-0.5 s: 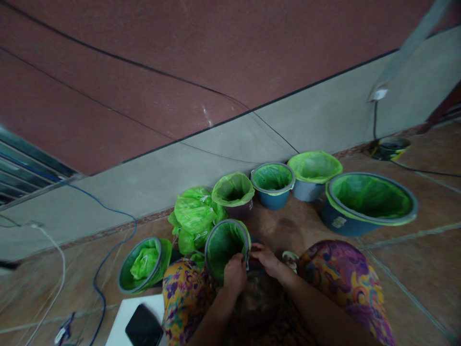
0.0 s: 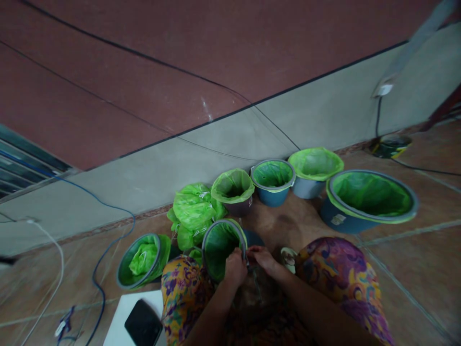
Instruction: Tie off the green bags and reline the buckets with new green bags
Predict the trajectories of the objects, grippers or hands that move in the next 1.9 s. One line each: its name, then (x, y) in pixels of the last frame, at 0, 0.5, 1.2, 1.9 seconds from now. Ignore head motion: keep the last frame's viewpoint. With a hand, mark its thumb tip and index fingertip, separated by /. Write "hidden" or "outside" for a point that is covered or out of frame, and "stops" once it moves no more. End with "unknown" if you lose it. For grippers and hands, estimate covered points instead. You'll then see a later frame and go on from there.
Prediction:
right hand: (246, 253)/(248, 253) (246, 253)/(248, 253) (256, 242)/(257, 245) (253, 247)/(254, 248)

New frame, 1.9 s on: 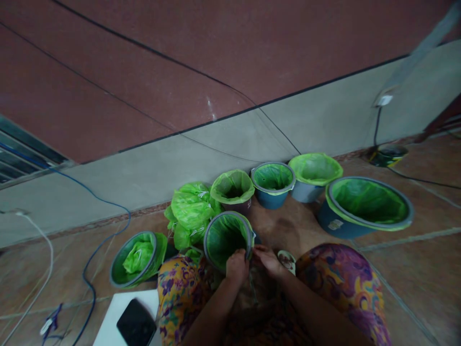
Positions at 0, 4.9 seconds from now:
gray-rimmed bucket with green liner: (229, 244) (238, 248)
left hand: (246, 262)/(246, 258) (210, 244)/(213, 242)
right hand: (251, 249)/(253, 250) (262, 237)/(264, 240)

